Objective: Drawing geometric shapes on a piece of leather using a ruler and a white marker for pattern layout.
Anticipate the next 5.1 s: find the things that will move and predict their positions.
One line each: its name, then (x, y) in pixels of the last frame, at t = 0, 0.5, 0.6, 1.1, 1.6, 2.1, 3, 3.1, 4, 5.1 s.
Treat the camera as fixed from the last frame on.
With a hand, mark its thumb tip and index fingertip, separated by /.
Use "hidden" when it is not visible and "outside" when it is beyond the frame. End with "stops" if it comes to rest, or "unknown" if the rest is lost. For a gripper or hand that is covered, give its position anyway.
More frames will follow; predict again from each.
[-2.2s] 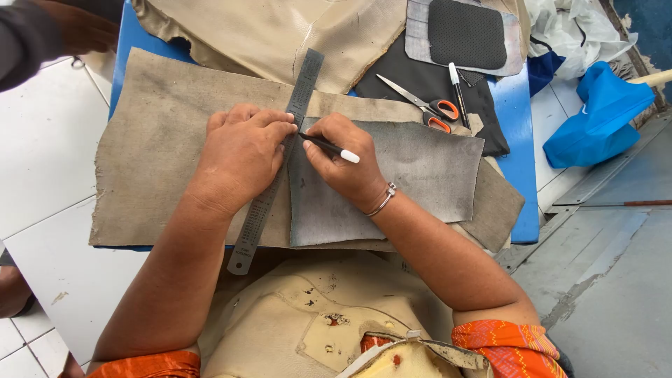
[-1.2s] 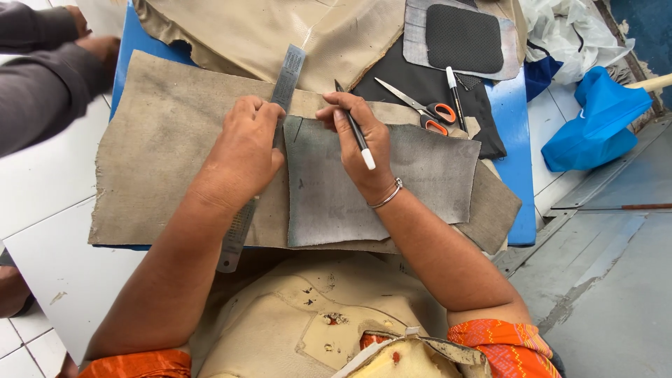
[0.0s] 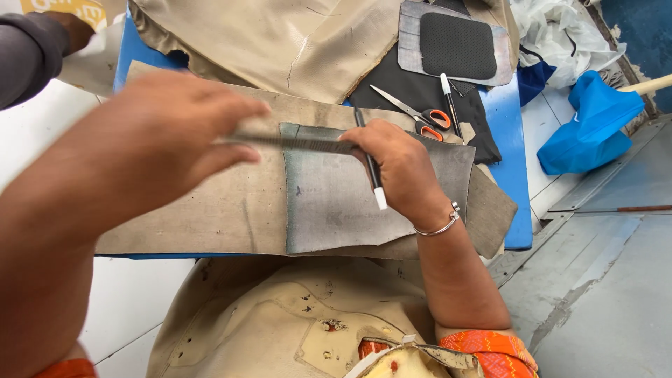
steel ruler: (268, 140) (274, 106) (274, 104) (273, 104) (275, 103) (274, 105) (276, 106) (276, 106) (264, 113) (232, 160)
black marker with white cap: (370, 158) (346, 173) (341, 177) (353, 141) (339, 127) (337, 127) (340, 135) (341, 135) (366, 112) (356, 119)
left hand: (256, 161)/(265, 114) (307, 154)/(289, 119) (311, 152)/(287, 118) (312, 167)/(289, 125) (311, 166)/(289, 125) (310, 167)/(290, 125) (311, 167)/(292, 126) (310, 167)/(291, 125) (287, 171)/(291, 138) (345, 215)/(324, 169)
right hand: (352, 145)/(342, 141) (338, 174)/(326, 145) (335, 180)/(319, 152) (331, 135)/(327, 102) (320, 126)/(316, 124) (318, 127)/(314, 123) (322, 137)/(322, 143) (324, 139)/(324, 146) (346, 104)/(335, 99) (325, 128)/(324, 121)

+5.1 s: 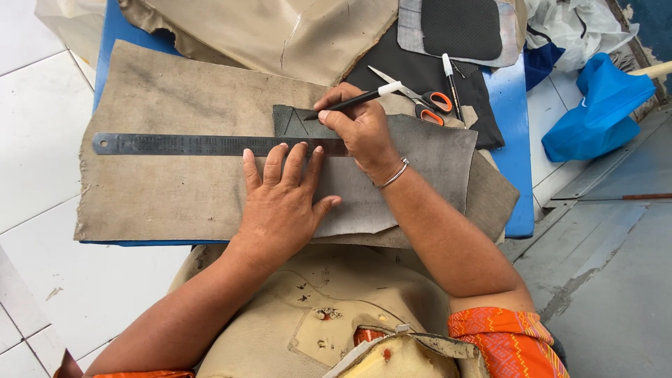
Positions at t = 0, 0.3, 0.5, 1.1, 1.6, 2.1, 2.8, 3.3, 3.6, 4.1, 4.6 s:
steel ruler: (223, 145) (222, 147) (221, 147) (222, 146) (221, 145) (219, 145) (222, 146) (230, 146) (239, 119) (227, 114) (271, 134)
black marker with white cap: (352, 101) (350, 105) (347, 109) (342, 114) (336, 123) (327, 122) (356, 104) (349, 164) (349, 170) (324, 213) (341, 172)
left hand: (340, 202)/(319, 154) (340, 198)/(317, 152) (340, 197)/(318, 151) (339, 196)/(317, 151) (338, 197)/(317, 150) (339, 197)/(315, 157) (338, 197)/(317, 155) (340, 208)/(324, 165) (334, 207)/(321, 166) (260, 157)/(256, 129) (284, 171)/(296, 131)
right hand: (319, 111)/(318, 103) (318, 118)/(315, 113) (317, 124)/(315, 122) (317, 127)/(313, 126) (312, 129)/(310, 129) (299, 131)/(296, 127) (319, 98)/(309, 88) (335, 166)/(329, 137) (338, 169)/(326, 146) (295, 213)/(288, 184) (316, 161)/(308, 135)

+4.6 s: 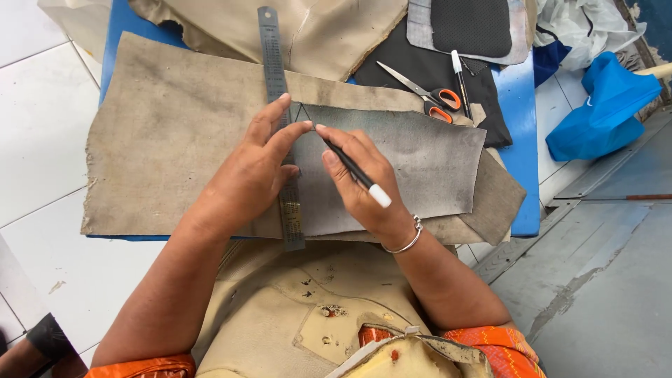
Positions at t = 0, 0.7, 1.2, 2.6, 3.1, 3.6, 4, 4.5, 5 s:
steel ruler: (280, 128) (283, 128) (284, 128) (283, 128) (283, 128) (250, 144) (216, 168) stops
black marker with white cap: (353, 167) (346, 131) (337, 138) (332, 152) (333, 153) (345, 160) (339, 167) (342, 165) (370, 130)
left hand: (292, 166)/(306, 125) (291, 183)/(285, 134) (290, 184)/(286, 134) (289, 184)/(287, 134) (289, 184)/(287, 135) (301, 190)/(263, 152) (333, 211)/(300, 159) (343, 227)/(315, 171) (344, 226)/(317, 171)
right hand: (328, 156)/(320, 129) (321, 134)/(321, 129) (311, 138)/(314, 140) (308, 153)/(312, 157) (308, 157)/(310, 160) (327, 165)/(321, 140) (336, 177)/(318, 153) (349, 175)/(318, 150) (346, 130)/(335, 124)

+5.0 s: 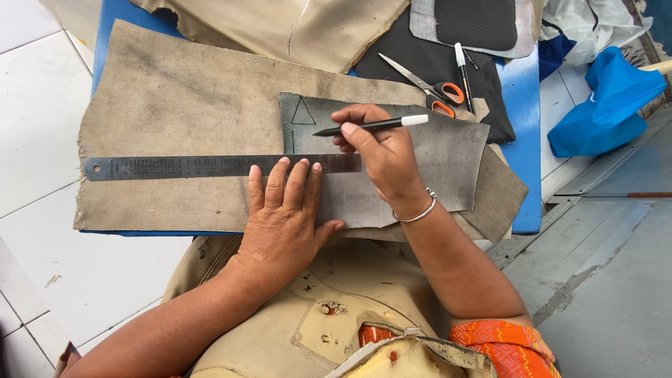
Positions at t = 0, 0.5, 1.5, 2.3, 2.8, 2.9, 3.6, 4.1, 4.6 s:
steel ruler: (214, 166) (217, 161) (214, 164) (214, 164) (214, 164) (214, 163) (260, 143) (324, 145) (336, 122)
black marker with white cap: (371, 126) (365, 133) (341, 144) (359, 145) (363, 144) (372, 141) (372, 150) (379, 144) (383, 144)
left hand: (343, 223)/(317, 167) (335, 219)/(315, 166) (335, 218)/(316, 166) (335, 218)/(315, 166) (335, 219)/(316, 167) (334, 218)/(316, 168) (323, 261)/(343, 205) (336, 282)/(340, 265) (315, 228)/(323, 235)
right hand: (346, 125)/(336, 120) (342, 136)/(337, 134) (320, 151)/(316, 147) (337, 149)/(335, 149) (342, 147)/(340, 149) (348, 141)/(345, 142) (356, 145)/(346, 125) (366, 138)/(356, 120) (369, 136)/(370, 104)

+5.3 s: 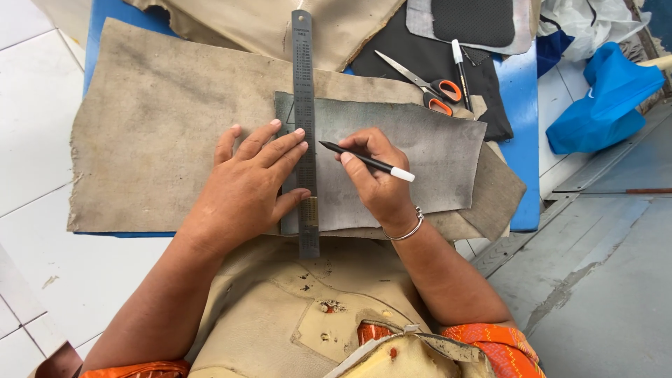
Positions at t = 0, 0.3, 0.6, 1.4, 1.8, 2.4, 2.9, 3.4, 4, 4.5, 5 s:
steel ruler: (306, 133) (305, 133) (305, 133) (305, 133) (304, 133) (304, 132) (304, 133) (304, 134) (305, 133) (299, 145) (283, 145)
black marker with white cap: (366, 160) (363, 167) (361, 168) (355, 168) (355, 158) (351, 163) (361, 162) (352, 158) (354, 171) (379, 147) (361, 154)
left hand: (306, 192)/(303, 146) (307, 194)/(303, 146) (307, 194)/(303, 146) (307, 194)/(306, 147) (307, 194)/(304, 146) (306, 193)/(303, 146) (306, 193)/(303, 146) (306, 194)/(303, 147) (306, 193)/(304, 147) (285, 196)/(296, 157) (252, 176)/(296, 140)
right hand: (347, 155)/(343, 147) (342, 164)/(340, 159) (340, 163)/(339, 160) (337, 161)/(334, 158) (336, 150)/(335, 142) (332, 153)/(331, 149) (342, 155)/(339, 149) (334, 150)/(332, 144) (335, 163)/(333, 158) (367, 140)/(362, 110) (346, 148)/(340, 118)

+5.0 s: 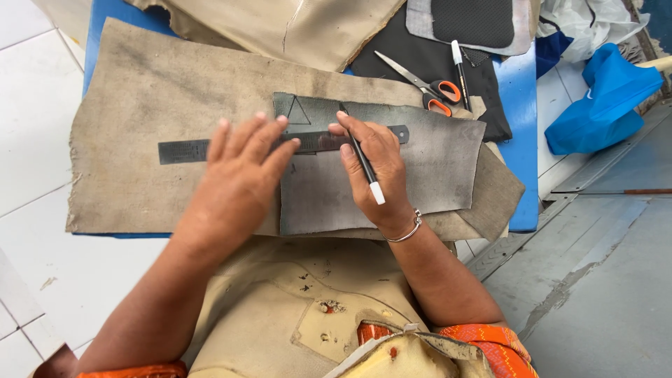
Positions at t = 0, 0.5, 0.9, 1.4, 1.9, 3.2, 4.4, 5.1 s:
black marker with white cap: (361, 153) (381, 141) (386, 137) (349, 111) (336, 116) (355, 114) stops
left hand: (253, 175)/(296, 139) (340, 205)/(316, 153) stops
right hand: (346, 147)/(340, 117) (364, 132)/(353, 115) (362, 135)/(355, 122) (323, 118)/(317, 113) (313, 124)/(307, 120) (333, 121)/(329, 123) stops

